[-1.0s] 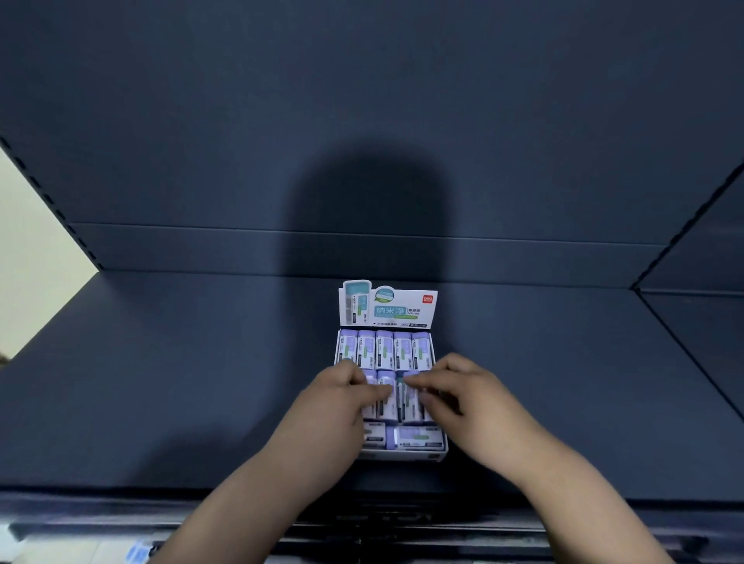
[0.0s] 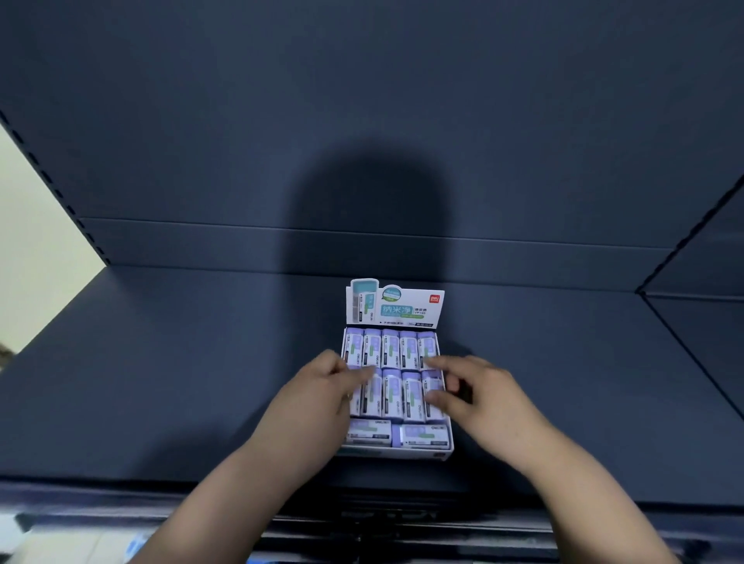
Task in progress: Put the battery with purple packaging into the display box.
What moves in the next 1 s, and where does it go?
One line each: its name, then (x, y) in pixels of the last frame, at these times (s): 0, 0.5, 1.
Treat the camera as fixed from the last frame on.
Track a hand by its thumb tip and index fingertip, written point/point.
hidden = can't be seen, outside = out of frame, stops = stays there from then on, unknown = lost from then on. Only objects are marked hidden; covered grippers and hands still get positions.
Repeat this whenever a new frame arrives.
left hand: (345, 381)/(376, 355) (340, 378)/(365, 365) (336, 383)/(358, 363)

